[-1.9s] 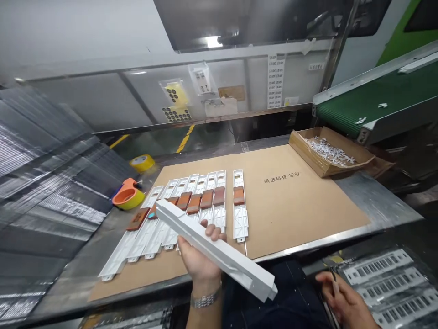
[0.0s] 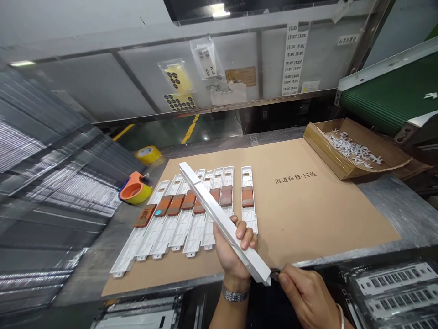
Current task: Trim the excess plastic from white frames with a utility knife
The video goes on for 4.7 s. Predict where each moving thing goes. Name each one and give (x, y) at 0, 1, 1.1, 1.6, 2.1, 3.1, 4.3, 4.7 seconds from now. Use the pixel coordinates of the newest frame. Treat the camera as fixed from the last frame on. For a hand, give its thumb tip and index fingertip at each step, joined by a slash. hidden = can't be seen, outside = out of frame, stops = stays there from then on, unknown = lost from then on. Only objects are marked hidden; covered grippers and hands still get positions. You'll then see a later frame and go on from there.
white plastic frame: (224, 224) (229, 222) (230, 221) (230, 215) (211, 223) (207, 223) hidden (242, 204)
utility knife: (281, 275) (283, 275) (283, 275) (284, 291) (301, 260) (295, 259) (351, 222) (335, 253)
left hand: (220, 221)/(234, 222) (223, 220)/(237, 220) (223, 220)/(238, 219) (221, 216)/(240, 207) (240, 230)/(234, 216) (240, 227)/(231, 217) unknown
right hand: (279, 276)/(288, 297) (281, 275)/(291, 297) (281, 274)/(292, 297) (287, 287)/(292, 305) (301, 267)/(296, 244) (295, 263)/(291, 243) (331, 219)/(337, 199) (316, 243)/(312, 230)

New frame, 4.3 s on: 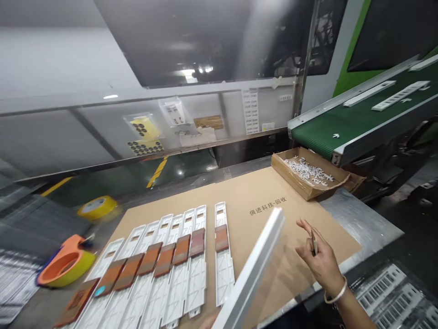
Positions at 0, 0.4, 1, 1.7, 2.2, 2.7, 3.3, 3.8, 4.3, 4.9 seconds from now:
white plastic frame: hidden (209, 253) (208, 263) (212, 264) (214, 262) (215, 248) (198, 267) (182, 273) (178, 274) (185, 273)
utility knife: (313, 243) (302, 284) (276, 319) (271, 323) (271, 322) outside (280, 307) (278, 296) (278, 296) (290, 281)
right hand: (297, 245)/(300, 222) (285, 278)/(281, 263) (279, 324)/outside (270, 318)/outside (271, 317)/outside outside (281, 317)/(270, 293) (281, 303)/(272, 284) (280, 302)/(272, 286) (290, 286)/(284, 274)

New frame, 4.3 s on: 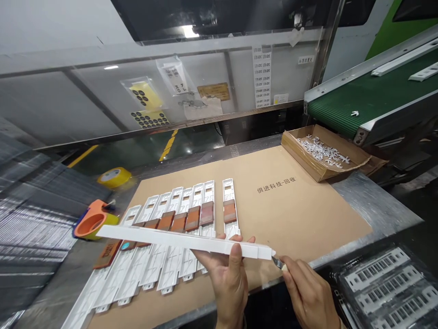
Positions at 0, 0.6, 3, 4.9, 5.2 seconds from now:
utility knife: (284, 268) (296, 256) (271, 209) (268, 191) (298, 210)
right hand: (286, 273)/(278, 258) (297, 260)/(290, 249) (270, 208)/(273, 212) (266, 191)/(270, 193) (294, 212)/(293, 213)

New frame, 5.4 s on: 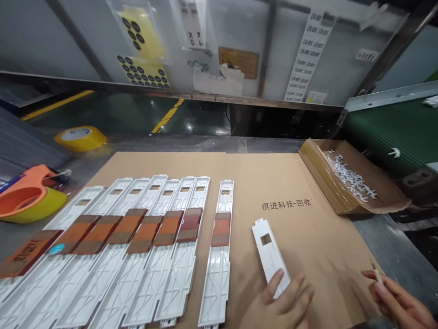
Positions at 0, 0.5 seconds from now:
white plastic frame: (276, 271) (297, 280)
utility knife: (378, 278) (391, 288)
left hand: (309, 306)/(313, 293) (290, 313)/(287, 274)
right hand: (374, 283)/(363, 275) (389, 297)/(378, 283)

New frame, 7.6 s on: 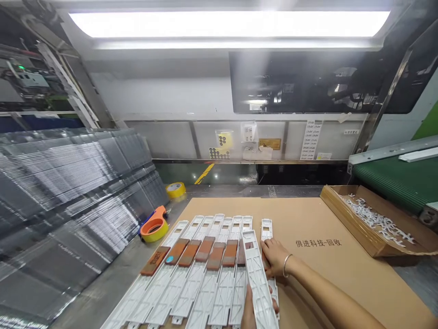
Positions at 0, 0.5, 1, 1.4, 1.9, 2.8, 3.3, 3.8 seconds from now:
white plastic frame: (259, 288) (260, 295) (271, 299) (274, 308) (287, 328) (243, 294) (267, 274) (275, 284)
white plastic frame: (270, 265) (270, 265) (270, 265) (270, 265) (270, 265) (278, 273) (307, 281) (354, 293)
reddish-brown taped block: (267, 255) (276, 243) (277, 320) outside outside (243, 286) (268, 250) (273, 259)
left hand: (254, 284)/(270, 294) (254, 288)/(275, 301) (259, 303)/(266, 299) (276, 328)/(276, 303) outside/(287, 322) (250, 280)/(233, 263) (271, 251)/(265, 239) (278, 265)/(275, 241)
right hand: (266, 279)/(259, 245) (272, 238)/(270, 240) outside/(273, 284) outside/(272, 300) (294, 316)/(293, 277) outside unknown

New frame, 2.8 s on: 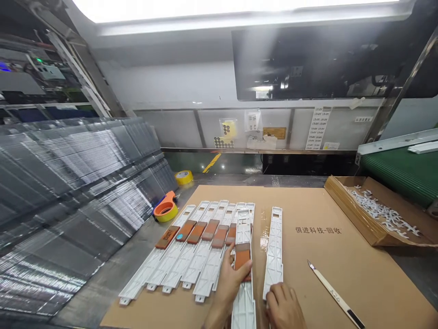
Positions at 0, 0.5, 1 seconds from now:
white plastic frame: (243, 270) (266, 255) (272, 262)
white plastic frame: (274, 253) (300, 260) (339, 272)
reddish-brown taped block: (243, 262) (268, 234) (271, 241)
left hand: (249, 257)/(235, 243) (271, 235)/(266, 225) (276, 246)/(274, 226)

